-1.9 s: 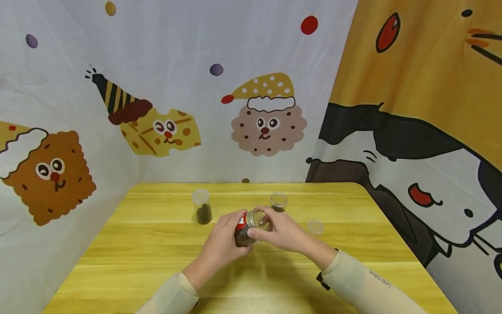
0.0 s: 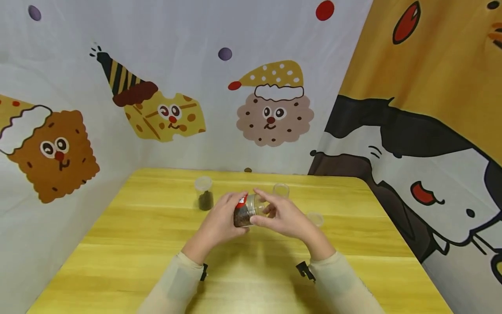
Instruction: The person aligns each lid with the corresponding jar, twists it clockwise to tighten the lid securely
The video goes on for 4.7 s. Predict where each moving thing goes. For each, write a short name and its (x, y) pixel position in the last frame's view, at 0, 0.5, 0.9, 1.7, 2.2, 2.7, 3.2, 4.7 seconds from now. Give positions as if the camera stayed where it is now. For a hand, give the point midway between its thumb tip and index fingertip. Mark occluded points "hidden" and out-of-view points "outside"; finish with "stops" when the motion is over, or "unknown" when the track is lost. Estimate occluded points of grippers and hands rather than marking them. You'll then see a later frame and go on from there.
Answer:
wide clear jar with red label: (246, 211) (247, 217) stops
wide clear lid: (260, 208) (262, 215) stops
left hand: (249, 212) (248, 217) stops
right hand: (253, 205) (256, 214) (256, 215) (255, 215) (254, 219) (253, 219) (254, 218) (253, 213)

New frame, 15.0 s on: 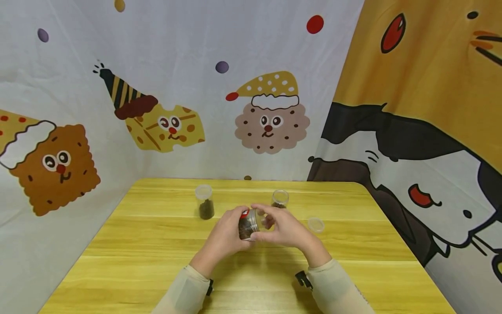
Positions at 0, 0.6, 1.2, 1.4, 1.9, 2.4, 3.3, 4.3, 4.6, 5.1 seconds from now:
wide clear jar with red label: (249, 224) (249, 225) (248, 220) (247, 219) (243, 216) (238, 204) stops
wide clear lid: (260, 221) (260, 220) (249, 214) (248, 213) (243, 209) (238, 197) stops
left hand: (252, 226) (254, 226) (253, 220) (252, 219) (246, 216) (241, 206) (239, 200) stops
right hand: (252, 222) (252, 218) (253, 214) (253, 215) (254, 213) (255, 211) (251, 213) (252, 215) stops

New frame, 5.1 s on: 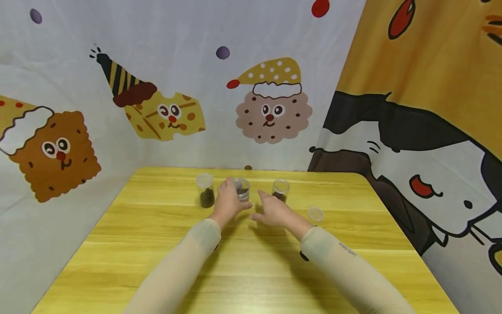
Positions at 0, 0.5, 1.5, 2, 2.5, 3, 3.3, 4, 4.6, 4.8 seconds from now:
left hand: (242, 190) (250, 187) (281, 195) (284, 196) (286, 197) (284, 198) (284, 199) (283, 200) (286, 202) (285, 206)
right hand: (256, 203) (263, 215) (306, 208) (307, 211) (310, 215) (310, 215) (310, 215) (310, 216) (309, 213) (306, 207)

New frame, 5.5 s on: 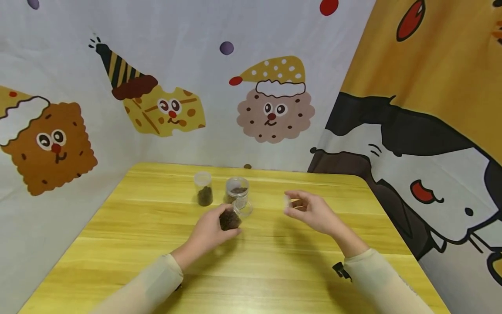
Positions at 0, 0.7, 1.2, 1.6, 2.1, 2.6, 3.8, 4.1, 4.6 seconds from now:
narrow clear jar with dark contents: (235, 215) (233, 210) (237, 211) (238, 208) stops
small clear lid: (289, 204) (262, 201) (253, 204) (252, 202) (253, 201) (254, 200) (254, 202) stops
left hand: (239, 220) (234, 214) (238, 213) (239, 211) (241, 206) (241, 207) (243, 210) stops
right hand: (285, 202) (259, 199) (250, 203) (250, 202) (250, 201) (252, 201) (254, 205) stops

